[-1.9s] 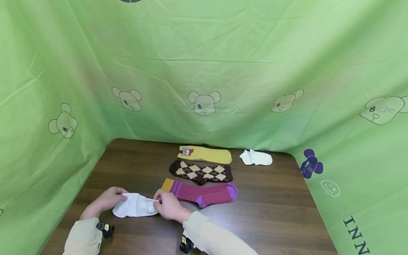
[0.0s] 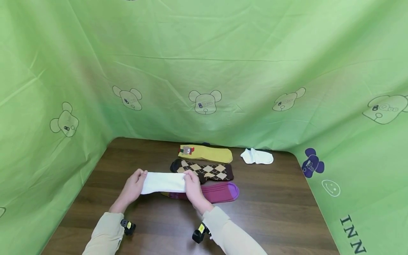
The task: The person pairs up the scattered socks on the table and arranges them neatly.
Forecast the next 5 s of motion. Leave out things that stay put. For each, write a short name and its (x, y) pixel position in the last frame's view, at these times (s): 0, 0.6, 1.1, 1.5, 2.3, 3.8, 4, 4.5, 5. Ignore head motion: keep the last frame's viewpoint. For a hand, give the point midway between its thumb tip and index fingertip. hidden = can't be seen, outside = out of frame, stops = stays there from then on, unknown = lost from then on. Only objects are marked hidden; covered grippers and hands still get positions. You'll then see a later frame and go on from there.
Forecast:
white ankle sock: (164, 183) (174, 183) (182, 185) (186, 186) (193, 193) (197, 217) (198, 219) (199, 222) (199, 224)
left hand: (148, 175) (158, 175) (165, 178) (169, 180) (176, 188) (182, 211) (182, 214) (184, 217) (184, 219)
right hand: (186, 178) (196, 174) (205, 175) (211, 178) (215, 187) (221, 213) (222, 215) (226, 218) (226, 221)

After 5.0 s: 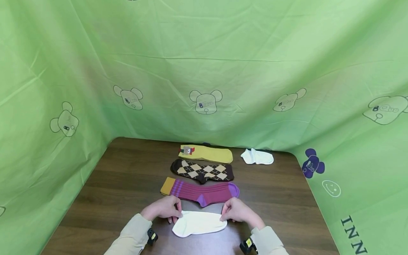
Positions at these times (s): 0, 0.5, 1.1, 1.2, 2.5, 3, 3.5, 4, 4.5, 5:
white ankle sock: (258, 157) (258, 157) (258, 157) (258, 157) (258, 157) (258, 157) (258, 157) (257, 157) (255, 166) (256, 172)
left hand: (184, 218) (185, 216) (189, 204) (190, 202) (202, 179) (211, 178) (218, 178) (219, 179) (229, 177) (246, 180)
right hand: (226, 221) (227, 218) (228, 204) (228, 203) (239, 181) (257, 169) (267, 164) (266, 167) (268, 171) (269, 177)

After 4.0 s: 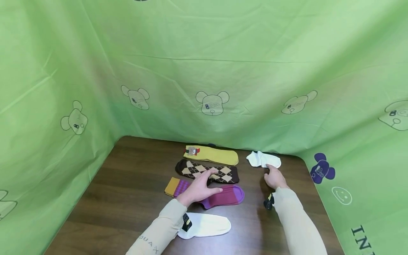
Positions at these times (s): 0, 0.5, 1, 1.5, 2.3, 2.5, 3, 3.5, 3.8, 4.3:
white ankle sock: (264, 160) (261, 169) (262, 176) (262, 184) (269, 196) (270, 200) (271, 206) stops
left hand: (224, 181) (234, 180) (251, 183) (260, 198) (262, 215) (262, 218) (261, 207) (261, 212) (263, 211) (266, 207)
right hand: (273, 170) (275, 175) (276, 181) (282, 185) (286, 189) (286, 192) (287, 197) (286, 200) stops

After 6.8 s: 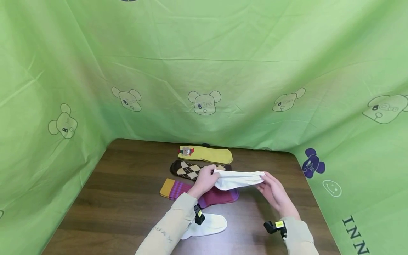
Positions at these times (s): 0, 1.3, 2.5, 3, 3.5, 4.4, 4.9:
white ankle sock: (238, 179) (229, 180) (217, 185) (213, 190) (208, 196) (203, 214) (201, 221)
left hand: (221, 177) (213, 176) (200, 183) (196, 189) (192, 196) (187, 214) (185, 223)
right hand: (265, 177) (256, 175) (243, 181) (238, 187) (235, 194) (231, 209) (229, 217)

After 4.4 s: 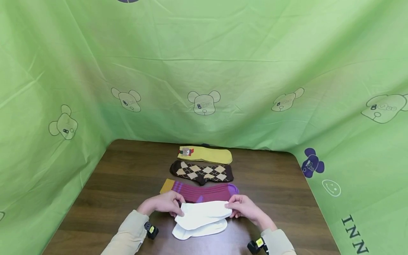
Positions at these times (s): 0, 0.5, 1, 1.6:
white ankle sock: (203, 214) (201, 222) (200, 222) hidden
left hand: (187, 214) (185, 223) (184, 220) unknown
right hand: (231, 209) (229, 217) (228, 221) unknown

